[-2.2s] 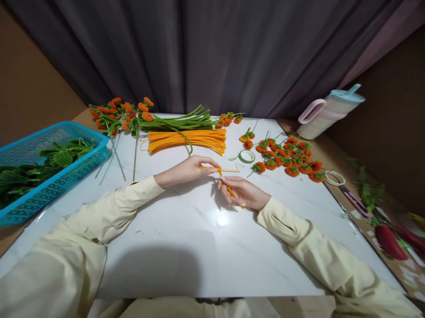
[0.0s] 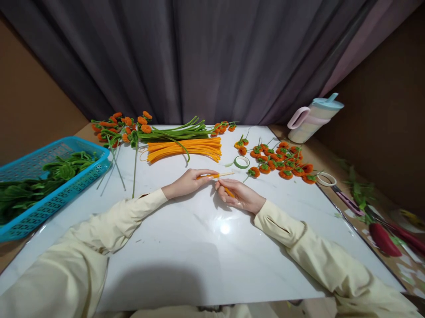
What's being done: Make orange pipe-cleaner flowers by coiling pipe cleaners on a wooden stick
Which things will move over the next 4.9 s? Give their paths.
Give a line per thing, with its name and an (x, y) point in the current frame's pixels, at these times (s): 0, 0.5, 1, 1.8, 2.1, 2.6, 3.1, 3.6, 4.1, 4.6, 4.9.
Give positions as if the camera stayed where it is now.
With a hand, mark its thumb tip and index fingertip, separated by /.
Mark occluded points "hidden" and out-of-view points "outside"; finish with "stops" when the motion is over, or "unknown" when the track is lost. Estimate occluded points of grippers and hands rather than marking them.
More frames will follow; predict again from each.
wooden stick: (216, 176) (212, 192) (216, 210) (218, 173) (216, 175) (217, 179) (212, 191) (212, 201) (217, 187) (218, 175) (218, 174)
orange pipe cleaner: (216, 177) (214, 193) (213, 206) (217, 174) (216, 175) (215, 179) (209, 190) (208, 199) (211, 185) (216, 175) (216, 175)
left hand: (214, 178)/(219, 175) (207, 190)/(212, 192) (206, 199)/(210, 206) (212, 175)/(213, 178) (211, 178)/(214, 175) (208, 181)/(212, 178) (203, 187)/(206, 190) (202, 193)/(207, 200) (204, 182)/(208, 187) (209, 179)/(213, 176) (207, 181)/(213, 174)
right hand: (218, 180)/(217, 188) (215, 197)/(217, 208) (219, 205)/(227, 215) (220, 178)/(218, 185) (219, 180)/(214, 184) (218, 184)/(211, 186) (216, 192)/(216, 200) (219, 196)/(227, 204) (221, 188)/(226, 198) (221, 176)/(225, 187) (220, 177)/(224, 188)

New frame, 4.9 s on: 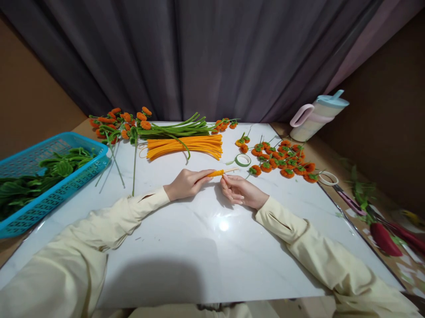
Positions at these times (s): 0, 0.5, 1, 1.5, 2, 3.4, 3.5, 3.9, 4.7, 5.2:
wooden stick: (220, 172) (220, 173) (216, 177) (217, 205) (222, 200) (217, 174) (217, 174) (219, 174) (219, 177) (219, 178)
orange pipe cleaner: (217, 173) (218, 174) (216, 177) (214, 203) (216, 197) (218, 173) (218, 173) (219, 174) (221, 176) (221, 178)
left hand: (209, 179)/(215, 172) (204, 180)/(214, 173) (207, 182)/(209, 179) (210, 198)/(205, 207) (208, 191)/(209, 198) (210, 177)/(215, 175) (209, 179)/(214, 174) (208, 180)/(213, 173) stops
right hand: (222, 175)/(225, 186) (223, 176)/(226, 187) (218, 181)/(220, 191) (219, 204)/(230, 214) (222, 195)/(230, 206) (223, 174)/(220, 180) (223, 175)/(219, 181) (223, 176)/(220, 181) (226, 172)/(223, 185) (226, 175)/(223, 187)

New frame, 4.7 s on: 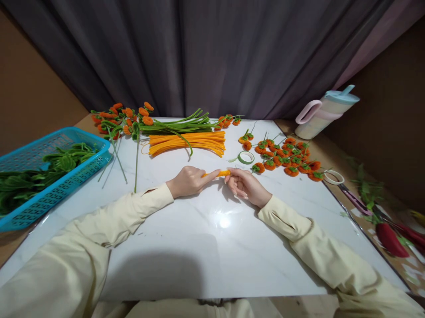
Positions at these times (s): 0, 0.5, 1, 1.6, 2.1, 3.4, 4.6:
wooden stick: (222, 174) (222, 175) (222, 176) (222, 178) (222, 178) (212, 170) (212, 164)
orange pipe cleaner: (224, 173) (224, 175) (224, 176) (223, 178) (223, 178) (210, 169) (212, 159)
left hand: (208, 179)/(219, 172) (208, 179)/(219, 172) (209, 180)/(218, 173) (208, 180)/(222, 174) (208, 181)/(221, 176) (202, 148)/(207, 150) (217, 126)/(222, 142)
right hand: (229, 169)/(226, 182) (230, 172)/(226, 184) (226, 169)/(224, 185) (227, 172)/(228, 187) (226, 174)/(232, 190) (221, 174)/(220, 188) (207, 172)/(206, 184)

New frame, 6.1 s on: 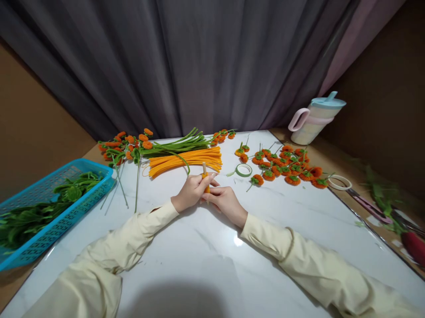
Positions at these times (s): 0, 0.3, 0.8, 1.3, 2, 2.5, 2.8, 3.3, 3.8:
wooden stick: (207, 183) (210, 180) (209, 185) (209, 187) (207, 183) (208, 183) (213, 177) stops
orange pipe cleaner: (207, 183) (210, 179) (209, 186) (209, 188) (210, 185) (211, 184) (214, 177) stops
left hand: (214, 175)/(219, 184) (218, 178)/(226, 176) (218, 174)/(222, 182) (214, 175)/(222, 176) (209, 177)/(217, 174) (209, 179)/(219, 173) (209, 173)/(219, 169) (207, 171)/(216, 177) (209, 173)/(214, 179)
right hand: (201, 193)/(202, 201) (204, 191)/(206, 199) (204, 191)/(209, 199) (205, 192)/(207, 201) (207, 188)/(206, 183) (215, 185)/(211, 178) (217, 177)/(216, 174) (213, 179)/(218, 178) (214, 180)/(220, 184)

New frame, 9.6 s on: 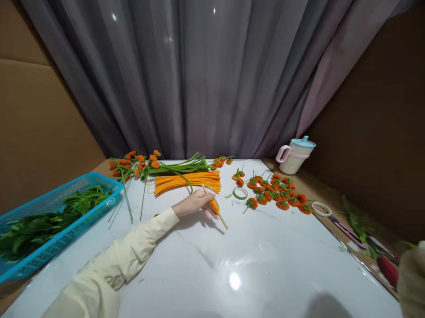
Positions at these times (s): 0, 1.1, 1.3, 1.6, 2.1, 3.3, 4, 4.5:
wooden stick: (214, 207) (214, 211) (211, 204) (207, 211) (209, 216) (211, 210) (210, 215) (211, 215)
orange pipe cleaner: (214, 206) (214, 211) (211, 203) (207, 208) (209, 213) (211, 207) stops
left hand: (219, 196)/(216, 211) (219, 199)/(217, 213) (216, 192)/(213, 207) (215, 200)/(209, 214) (216, 201)/(222, 211) (217, 197)/(219, 190) (214, 200)/(215, 211) (213, 199)/(215, 210)

